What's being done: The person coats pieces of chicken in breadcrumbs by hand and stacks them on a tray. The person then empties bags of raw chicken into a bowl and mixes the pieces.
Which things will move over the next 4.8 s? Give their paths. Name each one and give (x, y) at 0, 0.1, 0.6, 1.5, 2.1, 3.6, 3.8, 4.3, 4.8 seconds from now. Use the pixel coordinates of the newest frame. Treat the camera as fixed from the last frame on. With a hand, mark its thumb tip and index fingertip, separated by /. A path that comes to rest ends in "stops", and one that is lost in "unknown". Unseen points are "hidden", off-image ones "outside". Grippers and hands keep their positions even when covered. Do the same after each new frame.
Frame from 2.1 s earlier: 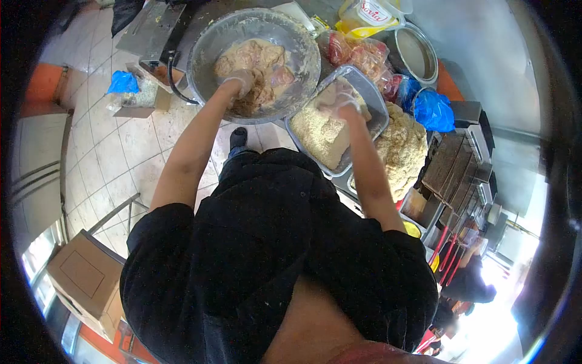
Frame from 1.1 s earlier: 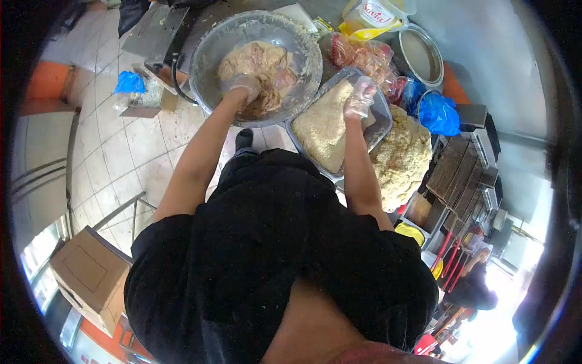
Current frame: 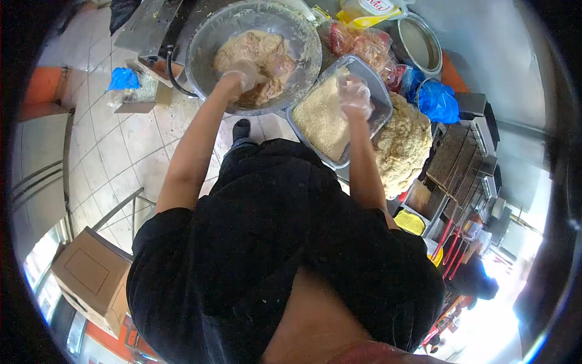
chicken piece: (339, 98) (338, 99) (338, 94) (346, 108) (401, 130) (398, 103) stops
chicken piece: hidden hidden hidden hidden hidden (239, 56) (231, 55) (235, 63) (254, 56)
left hand: (261, 77)/(257, 74) (259, 79)/(251, 75) (257, 77)/(248, 77) (249, 79)/(248, 75) (232, 74)/(231, 72) (240, 62)/(243, 62) (238, 66)/(242, 62) (252, 76)/(244, 72) (256, 56)/(260, 51)
right hand: (334, 97)/(341, 87) (337, 89)/(346, 77) (343, 79)/(346, 77) (350, 114)/(355, 108) (426, 147)/(425, 142) (403, 108)/(397, 92) (341, 128)/(342, 102) (325, 122)/(328, 101) (334, 119)/(340, 107)

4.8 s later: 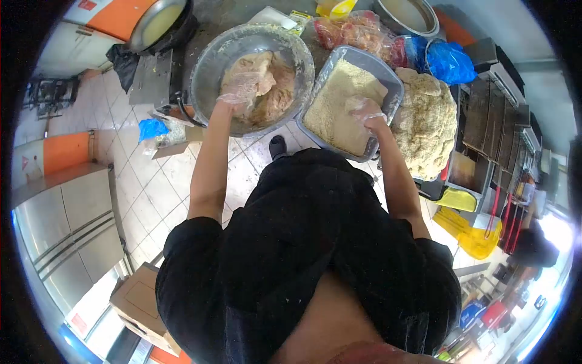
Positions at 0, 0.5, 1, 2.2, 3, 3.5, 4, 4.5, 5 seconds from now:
chicken piece: (258, 76) (337, 90) (344, 106) hidden (353, 107) (348, 100) (360, 89) (357, 93) (353, 97)
left hand: (255, 78)/(258, 72) (348, 89)/(344, 78) (272, 75)/(279, 60) (290, 95)/(276, 92) (290, 98)/(274, 93) (282, 101)/(273, 97) (278, 96)/(275, 96) stops
right hand: (349, 114)/(352, 100) (369, 109)/(366, 98) (358, 139)/(363, 116) (369, 87)/(369, 74) (360, 118)/(362, 108) (365, 119)/(363, 98) (376, 70)/(375, 67) (360, 80)/(358, 83) (353, 106)/(352, 99)

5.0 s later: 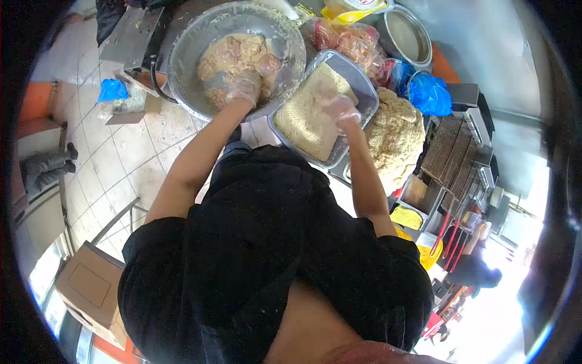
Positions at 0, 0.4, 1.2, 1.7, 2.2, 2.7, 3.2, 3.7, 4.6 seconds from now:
chicken piece: (331, 104) (332, 107) (326, 98) (323, 92) (327, 104) (339, 108) (421, 164) hidden hidden
chicken piece: hidden hidden hidden hidden (244, 71) (240, 62) (337, 112) (336, 118) hidden
left hand: (254, 82)/(254, 80) (257, 80)/(252, 79) (258, 86)/(253, 84) (244, 80)/(244, 82) (243, 74)/(236, 67) (246, 62)/(244, 58) (340, 112)/(341, 109) (344, 90)/(350, 79) (251, 82)/(236, 78)
right hand: (328, 112)/(328, 105) (329, 104)/(330, 87) (335, 80)/(338, 72) (310, 90)/(325, 75) (330, 111)/(329, 103) (328, 113)/(336, 102) (416, 164)/(424, 150) (359, 137)/(368, 123) (332, 130)/(333, 122)

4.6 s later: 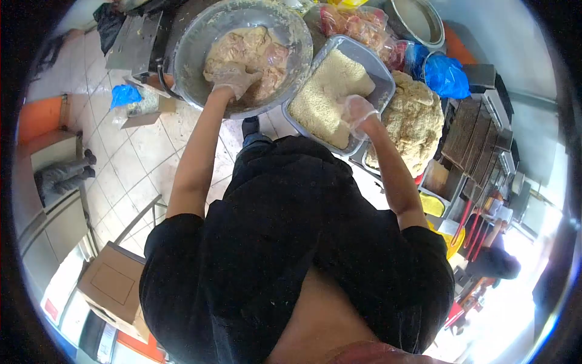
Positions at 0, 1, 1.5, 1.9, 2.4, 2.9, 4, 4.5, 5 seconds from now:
chicken piece: hidden (329, 75) (348, 86) (359, 94) (341, 77) (348, 81) (333, 77) (339, 81) (346, 87)
right hand: (348, 118)/(348, 109) (319, 84)/(330, 62) (351, 98)/(347, 85) (366, 98)/(366, 80) (329, 90)/(335, 72) (342, 86)/(346, 73) (326, 86)/(330, 63) (351, 77)/(359, 61) (338, 94)/(342, 77)

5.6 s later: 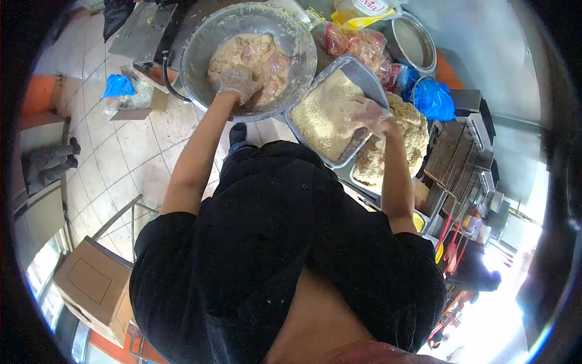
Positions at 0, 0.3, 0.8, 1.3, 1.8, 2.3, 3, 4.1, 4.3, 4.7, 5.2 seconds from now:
chicken piece: (351, 115) (349, 109) (344, 112) (335, 101) (337, 106) (339, 110) (386, 120) (424, 162) (427, 164) (421, 143) hidden
right hand: (353, 118)/(353, 102) (354, 115)/(348, 95) (343, 117)/(344, 102) (327, 96)/(340, 82) (338, 89)/(353, 77) (332, 111)/(338, 106) (398, 125)/(396, 114) (421, 160)/(425, 154) (432, 151)/(437, 154) (421, 137)/(427, 129) (316, 128)/(322, 108)

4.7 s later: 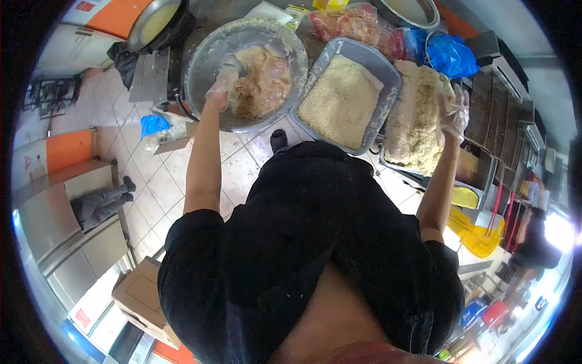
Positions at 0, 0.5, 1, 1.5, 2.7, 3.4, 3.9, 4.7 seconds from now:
chicken piece: (233, 84) (240, 84) (274, 58) (349, 91) (339, 86) (345, 86) (346, 87) (347, 91)
left hand: (228, 75)/(232, 73) (238, 82)/(241, 74) (271, 54)/(271, 45) (330, 118)/(339, 115) (277, 98)/(273, 95) stops
right hand: (442, 99)/(446, 88) (327, 119)/(330, 97) (345, 100)/(346, 89) (352, 82)/(351, 64) (332, 85)/(336, 77) (337, 88)/(339, 81) (332, 132)/(331, 119) (353, 104)/(344, 84)

